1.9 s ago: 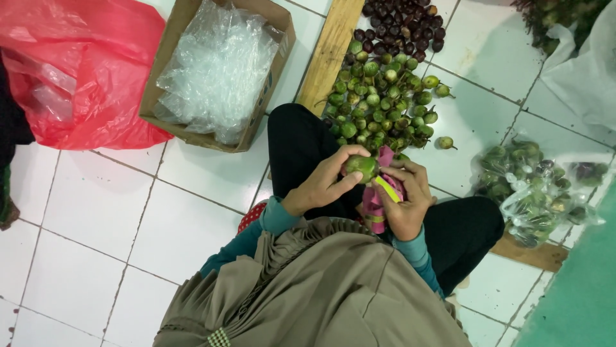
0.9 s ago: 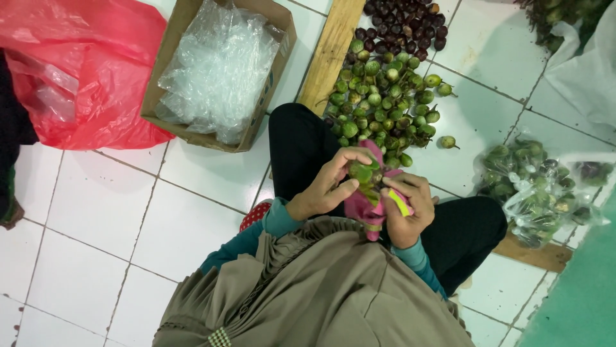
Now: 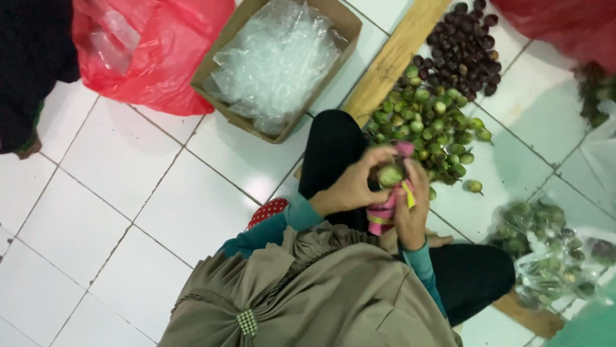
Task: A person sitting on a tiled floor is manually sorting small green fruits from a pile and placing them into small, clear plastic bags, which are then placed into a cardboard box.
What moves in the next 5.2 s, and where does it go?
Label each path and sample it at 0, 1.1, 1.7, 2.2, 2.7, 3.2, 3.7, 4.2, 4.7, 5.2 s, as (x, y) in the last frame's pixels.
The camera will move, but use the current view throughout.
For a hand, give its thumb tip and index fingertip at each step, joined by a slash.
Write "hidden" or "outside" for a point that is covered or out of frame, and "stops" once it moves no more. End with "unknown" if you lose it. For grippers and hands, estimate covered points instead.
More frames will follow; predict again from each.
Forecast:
pink cloth with yellow trim: (393, 198) (366, 178) (366, 185) (362, 207) (397, 223) (413, 209) (433, 221) (436, 198) (410, 179) (409, 204)
small clear plastic bag: hidden hidden (269, 79) (322, 107) (340, 122) (394, 149) (401, 156) (402, 158) (400, 135) (401, 158)
round green fruit: (389, 175) (370, 151) (369, 157) (344, 186) (396, 202) (413, 180) (431, 196) (427, 181) (407, 177) (390, 174)
left hand: (395, 192)/(397, 146) (289, 89)/(282, 70) (278, 81)/(276, 88) (358, 129)/(358, 123) (390, 160)/(394, 146) (388, 174)/(399, 159) (392, 154)/(391, 151) (395, 162)/(392, 159) (392, 161)/(393, 161) (382, 162)/(385, 160)
right hand: (402, 190)/(408, 161) (371, 148)/(369, 139) (374, 155)/(371, 144) (341, 195)/(352, 155) (400, 201)/(402, 158) (421, 172)/(417, 161) (431, 202)/(439, 170) (414, 189)/(440, 176) (391, 179)/(405, 164) (411, 178)/(418, 166)

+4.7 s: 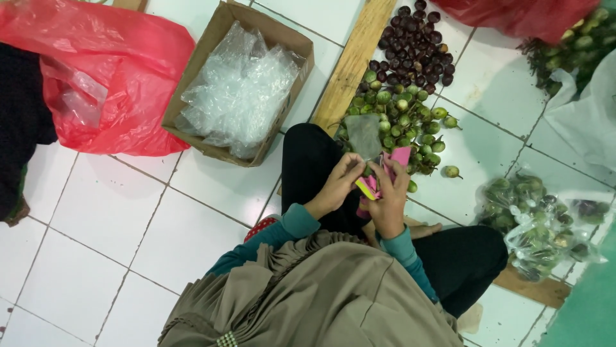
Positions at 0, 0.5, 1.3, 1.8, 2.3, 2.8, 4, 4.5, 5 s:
pink cloth with yellow trim: (380, 178) (385, 202) (363, 211) (384, 194) (470, 188) (462, 197) (385, 172) (376, 184) (362, 182)
small clear plastic bag: (364, 138) (369, 159) (370, 178) (365, 163) (383, 147) (350, 163) (348, 148) (343, 148) (341, 147)
round green fruit: (377, 177) (363, 177) hidden hidden hidden hidden hidden hidden hidden
left hand: (363, 164)/(364, 164) (353, 166)/(356, 163) (352, 179)/(344, 162) (360, 164)/(358, 162) (370, 135)/(373, 131) (330, 161)/(334, 156) (368, 186)/(362, 163) (365, 191)/(362, 168) (362, 191)/(362, 172)
right hand: (364, 181)/(372, 165) (382, 177)/(387, 164) (358, 190)/(358, 187) (387, 172)/(389, 170) (490, 166)/(494, 164) (443, 179)/(446, 174) (380, 186)/(388, 155) (390, 166)/(397, 147) (372, 168)/(375, 158)

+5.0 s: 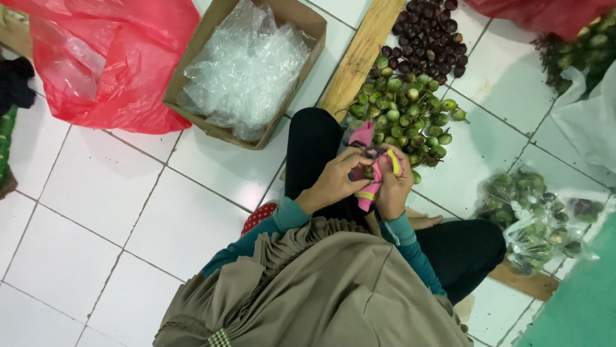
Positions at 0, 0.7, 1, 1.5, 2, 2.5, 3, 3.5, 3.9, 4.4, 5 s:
pink cloth with yellow trim: (372, 172) (383, 165) (387, 161) (387, 168) (373, 184) (386, 202) (360, 209) (391, 173) (423, 178) (406, 170) (389, 174)
small clear plastic bag: (352, 135) (351, 139) (357, 136) (354, 135) (356, 136) (355, 139) (353, 150) (388, 133) (416, 108) (358, 143) (364, 146)
round green fruit: (368, 172) (372, 170) (363, 164) (372, 164) (371, 172) (369, 181) (345, 186) hidden hidden hidden hidden
left hand: (371, 181)/(373, 161) (369, 171)/(373, 167) (379, 178)/(370, 134) (377, 175)/(366, 129) (372, 180)/(372, 129) (372, 197)/(373, 148) (337, 178)/(341, 151) (375, 141)/(386, 117) (396, 110)/(412, 84) (332, 160)/(343, 139) (347, 140)/(355, 130)
right hand: (383, 158)/(386, 147) (393, 165)/(400, 152) (382, 170)/(382, 155) (399, 157)/(406, 146) (372, 172)/(371, 154) (379, 198)/(381, 185) (352, 198)/(354, 191) (389, 149)/(402, 147) (429, 155)/(435, 147) (376, 144)/(377, 132) (390, 154)/(394, 135)

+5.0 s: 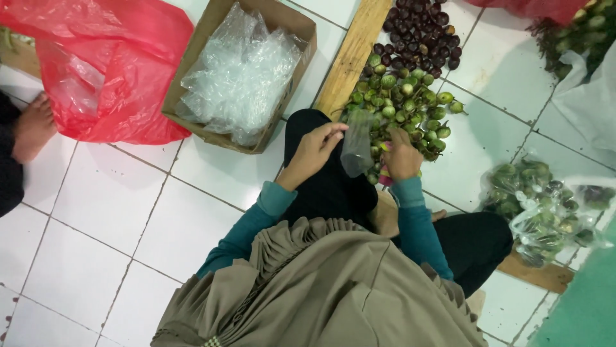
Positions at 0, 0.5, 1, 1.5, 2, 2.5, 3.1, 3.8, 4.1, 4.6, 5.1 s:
pink cloth with yellow trim: (386, 170) (393, 186) (381, 172) (383, 169) (448, 183) (465, 190) stops
small clear plastic bag: (357, 143) (360, 128) (360, 127) (357, 129) (357, 130) (358, 132) (357, 131) (363, 168) (355, 165) (376, 157) (385, 153)
round green fruit: hidden (387, 158) (364, 164) (373, 166) (382, 168) (381, 167) hidden hidden hidden hidden hidden
left hand: (339, 138)/(347, 127) (385, 164)/(390, 150) (379, 177)/(383, 133) (378, 173)/(376, 130) (378, 176)/(380, 149) (378, 177)/(381, 148) (350, 156)/(351, 129) (377, 167)/(373, 166) (366, 148)/(368, 145) (358, 144)/(349, 118) (363, 182)/(359, 156)
right hand: (387, 149)/(390, 131) (382, 178)/(401, 154) (380, 169)/(380, 155) (379, 173)/(383, 158) (460, 170)/(470, 166) (383, 174)/(382, 158) (405, 150)/(407, 139) (368, 170)/(382, 138) (350, 177)/(357, 150) (355, 160)/(358, 150) (379, 152)/(379, 149)

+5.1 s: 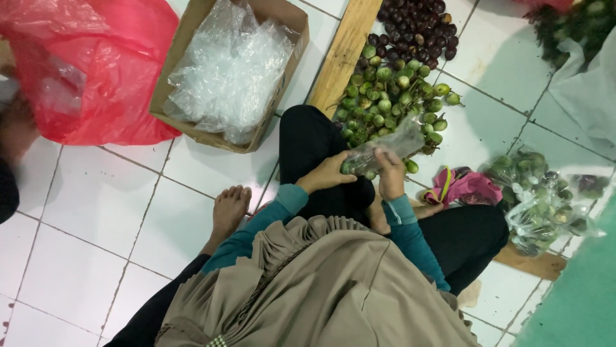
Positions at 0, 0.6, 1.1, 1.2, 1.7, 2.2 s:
small clear plastic bag: (383, 149) (394, 157) (385, 135) (377, 134) (361, 132) (362, 131)
left hand: (361, 179)/(356, 152) (365, 176)/(362, 159) (359, 164)/(357, 154) (362, 156)/(357, 150) (357, 138)/(354, 150) (359, 143)/(356, 156)
right hand: (376, 148)/(377, 145) (456, 146)/(449, 140) (395, 150)/(395, 145) (370, 154)/(372, 144) (343, 167)/(353, 146) (358, 163)/(362, 153)

